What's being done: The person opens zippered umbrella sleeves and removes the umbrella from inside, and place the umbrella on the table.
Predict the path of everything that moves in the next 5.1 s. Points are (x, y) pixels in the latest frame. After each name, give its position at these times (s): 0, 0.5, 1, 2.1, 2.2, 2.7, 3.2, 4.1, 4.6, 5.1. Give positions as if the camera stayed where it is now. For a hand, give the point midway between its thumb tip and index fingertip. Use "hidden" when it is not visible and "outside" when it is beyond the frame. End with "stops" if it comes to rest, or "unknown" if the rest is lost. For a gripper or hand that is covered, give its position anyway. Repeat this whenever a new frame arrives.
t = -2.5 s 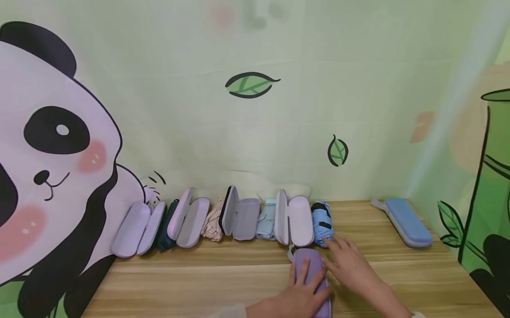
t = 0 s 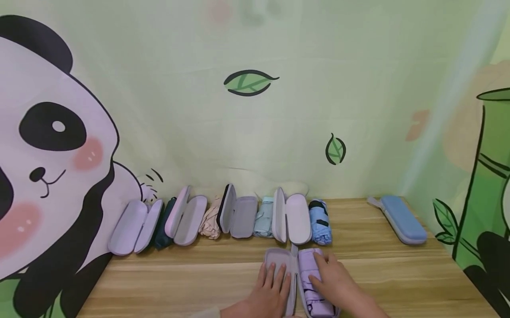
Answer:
purple zippered umbrella case: (297, 283) (297, 282) (298, 282) (300, 281) (298, 281) (298, 280) (298, 280) (306, 278) (327, 279) (348, 273)
folded purple umbrella: (316, 283) (316, 282) (316, 282) (336, 261) (345, 258) (350, 278) (348, 278) (350, 277) (371, 285) (393, 285)
left hand: (289, 283) (287, 282) (288, 283) (287, 283) (287, 283) (288, 282) (289, 283) (333, 268) (351, 283) (370, 273)
right hand: (304, 256) (302, 261) (302, 258) (321, 238) (328, 235) (332, 252) (329, 253) (345, 238) (356, 236) (366, 234)

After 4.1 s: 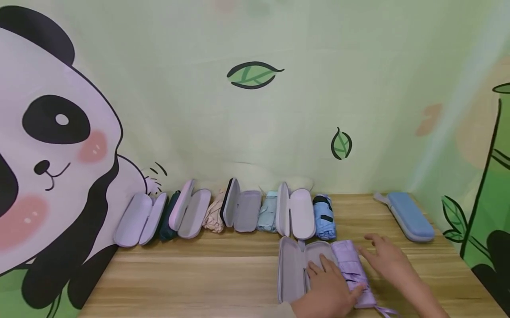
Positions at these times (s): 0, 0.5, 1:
purple zippered umbrella case: (309, 274) (330, 275) (352, 270)
folded purple umbrella: (354, 274) (375, 282) (397, 283)
left hand: (336, 264) (355, 279) (374, 270)
right hand: (350, 234) (361, 233) (371, 230)

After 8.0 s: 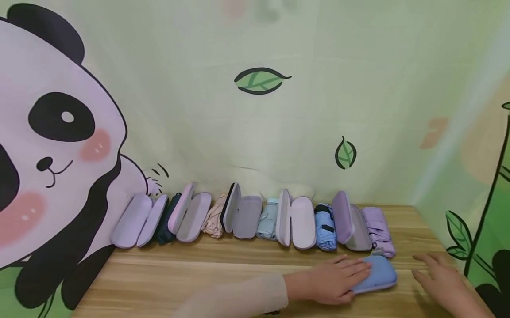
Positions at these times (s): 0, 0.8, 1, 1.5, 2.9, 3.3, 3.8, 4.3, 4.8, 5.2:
blue zippered umbrella case: (363, 275) (308, 280) (309, 280) (309, 280) hidden (310, 281) stops
left hand: (352, 273) (300, 278) (299, 280) (300, 283) unknown
right hand: (396, 255) (324, 256) (322, 255) (316, 253) (319, 254) (329, 258) (327, 255) (331, 256) (336, 266) (339, 274)

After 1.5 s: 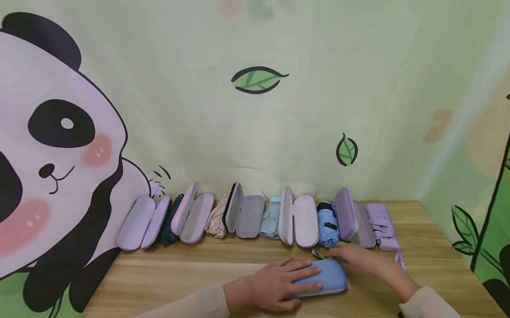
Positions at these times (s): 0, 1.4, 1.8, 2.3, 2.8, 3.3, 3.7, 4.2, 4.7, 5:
right hand: (320, 251) (323, 252) (333, 256) (330, 253) (334, 254) (340, 264) (343, 272) (338, 276) (331, 278) (328, 278)

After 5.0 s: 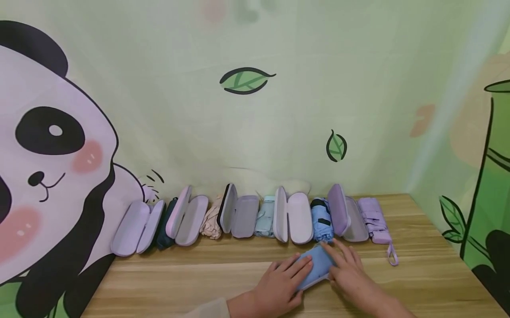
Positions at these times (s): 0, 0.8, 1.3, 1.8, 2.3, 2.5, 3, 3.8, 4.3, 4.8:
blue zippered umbrella case: (305, 270) (302, 276) (300, 280) (293, 281) (288, 286) (285, 290) (286, 283) (285, 271) (286, 273) (291, 271)
left hand: (302, 268) (299, 280) (297, 287) (298, 280) (298, 284) (297, 285) (294, 268) (294, 258) (281, 269) (282, 265)
right hand: (323, 273) (314, 272) (313, 275) (310, 292) (313, 287) (313, 280) (316, 270) (313, 276) (313, 269) (309, 269)

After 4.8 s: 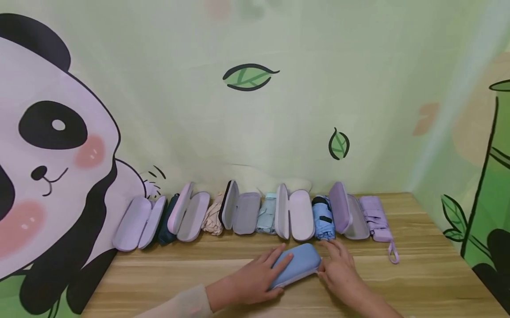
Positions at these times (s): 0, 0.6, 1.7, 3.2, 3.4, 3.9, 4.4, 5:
blue zippered umbrella case: (292, 268) (296, 268) (293, 278) (285, 269) (284, 269) (274, 269) (269, 270) (268, 270)
left hand: (283, 262) (284, 260) (278, 264) (296, 282) (293, 279) (256, 264) (260, 273) (261, 271)
right hand: (310, 266) (290, 277) (312, 245) (305, 248) (304, 248) (297, 249) (288, 250) (276, 251)

